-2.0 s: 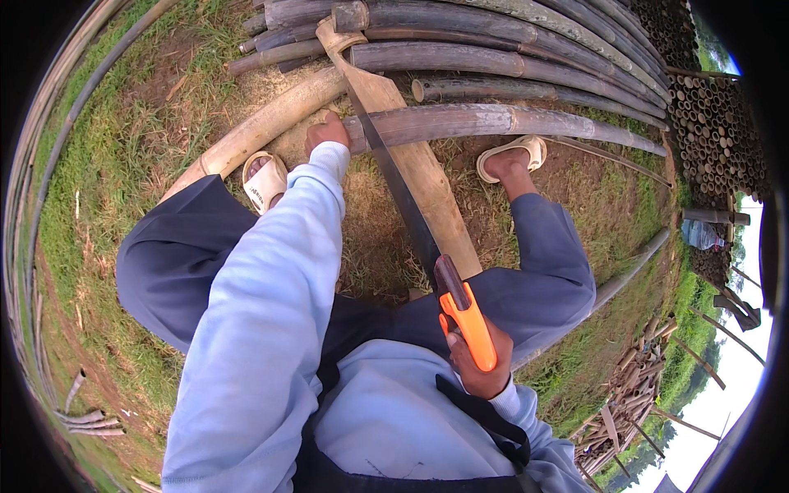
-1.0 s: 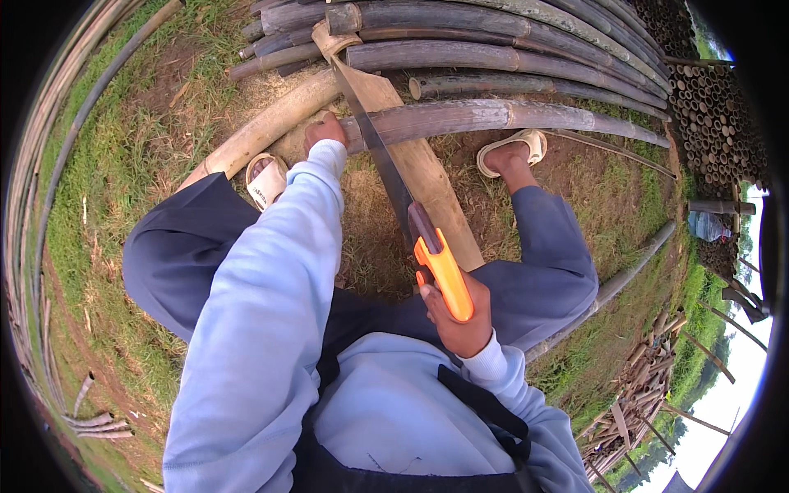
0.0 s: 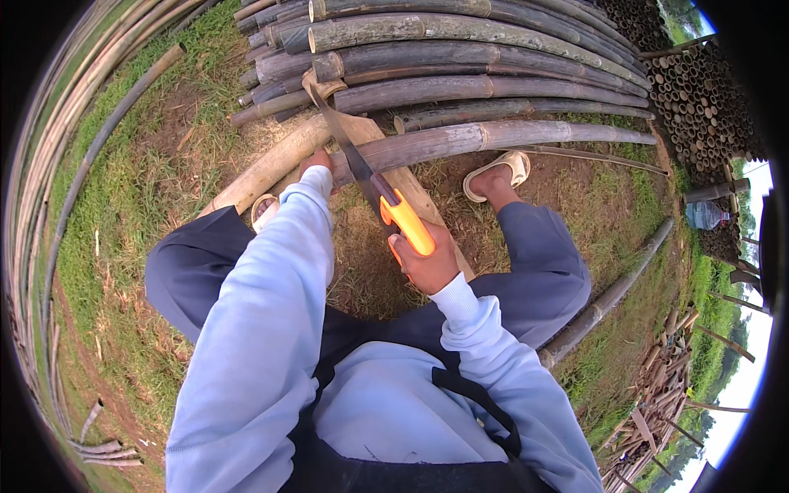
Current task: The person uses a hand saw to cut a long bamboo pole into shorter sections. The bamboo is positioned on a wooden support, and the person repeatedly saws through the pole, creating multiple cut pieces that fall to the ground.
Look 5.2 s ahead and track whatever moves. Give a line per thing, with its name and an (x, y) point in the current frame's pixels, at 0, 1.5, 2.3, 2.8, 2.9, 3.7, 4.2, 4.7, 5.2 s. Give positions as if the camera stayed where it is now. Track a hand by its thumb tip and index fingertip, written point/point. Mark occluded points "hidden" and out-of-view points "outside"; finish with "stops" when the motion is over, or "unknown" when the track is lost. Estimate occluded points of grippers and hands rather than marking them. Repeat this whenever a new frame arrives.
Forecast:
hand saw with orange handle: (378, 184) (372, 196) (375, 187) (376, 191) (375, 188) (372, 190) (367, 176) stops
left hand: (321, 145)/(321, 162) (240, 88)/(238, 91) (244, 85)/(240, 90) (238, 84)/(235, 87) (237, 84)/(234, 87) (226, 87)/(223, 90) (236, 77)/(231, 81) (240, 79)/(242, 78) (233, 81)/(236, 75)
right hand: (391, 241)/(391, 232) (369, 243)/(385, 238) (375, 240)/(389, 236) (373, 242)/(388, 235) (373, 242)/(389, 234) (367, 241)/(383, 234) (347, 226)/(366, 193) stops

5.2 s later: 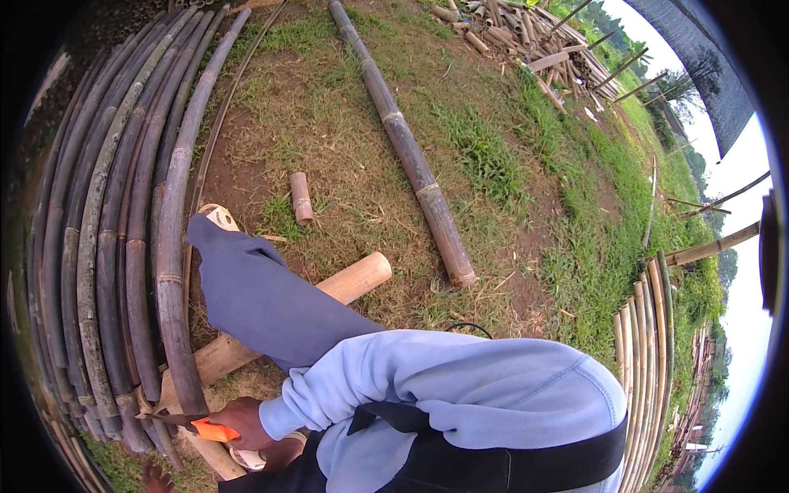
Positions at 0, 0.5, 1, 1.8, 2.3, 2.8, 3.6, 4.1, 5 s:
left hand: (149, 463)/(145, 457) (153, 465)/(146, 460) (150, 466)/(145, 459) (158, 470)/(147, 458) (162, 473)/(148, 460) (156, 468)/(147, 459) stops

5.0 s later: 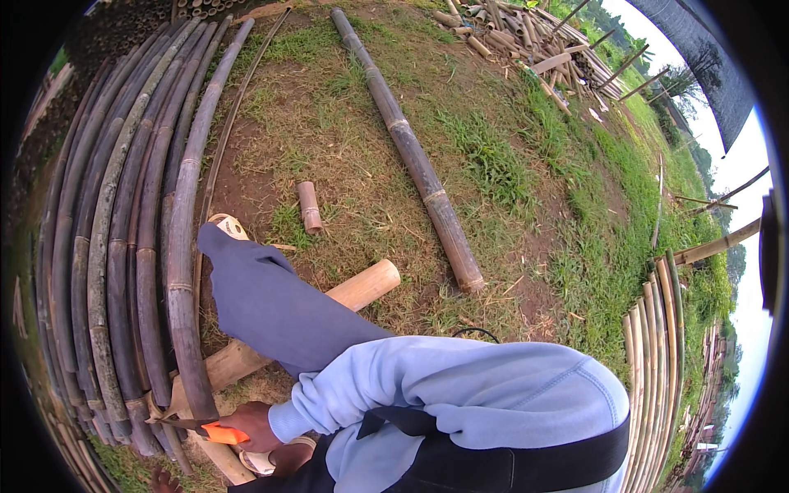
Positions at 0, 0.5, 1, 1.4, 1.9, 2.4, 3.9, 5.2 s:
hand saw with orange handle: (203, 428) (204, 428) (206, 430) (213, 420) (229, 417) (211, 422) (271, 410) (228, 415)
left hand: (158, 470)/(156, 464) (156, 473)/(158, 467) (162, 452)/(167, 456) (198, 422)/(211, 422) (208, 419)/(214, 417) (207, 420)/(211, 421) (211, 416)/(226, 419) (204, 417)/(216, 421)
right hand: (241, 443)/(213, 426) (240, 444)/(212, 428) (245, 441)/(238, 426) (256, 431)/(258, 422) (283, 430)/(284, 417) (259, 432)/(268, 420) (327, 424)/(326, 415) (279, 422)/(284, 413)

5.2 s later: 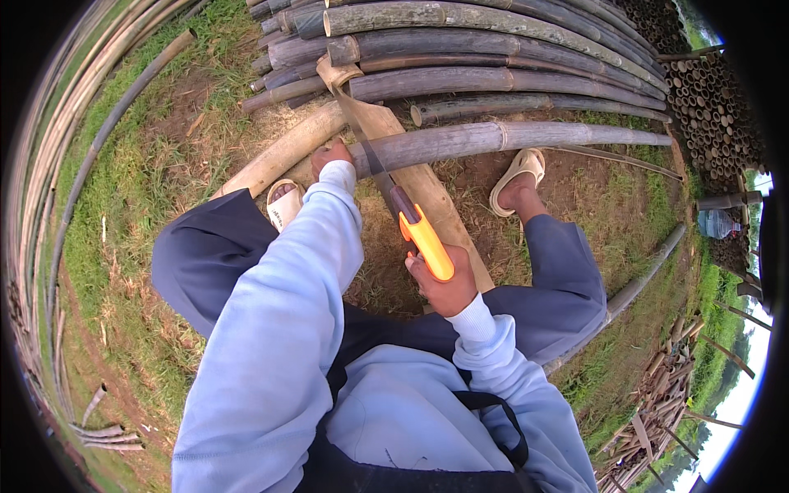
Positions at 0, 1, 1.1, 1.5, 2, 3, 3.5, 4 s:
hand saw with orange handle: (401, 200) (395, 191) (393, 186) (405, 205) (418, 231) (449, 288) (441, 271) (418, 240)
right hand: (410, 271)/(418, 274) (409, 263)/(416, 269) (401, 255)/(409, 264) (418, 275)/(422, 276) (424, 294)/(428, 293) (452, 348)/(452, 332) (444, 331)/(445, 324) (425, 307)/(429, 301)

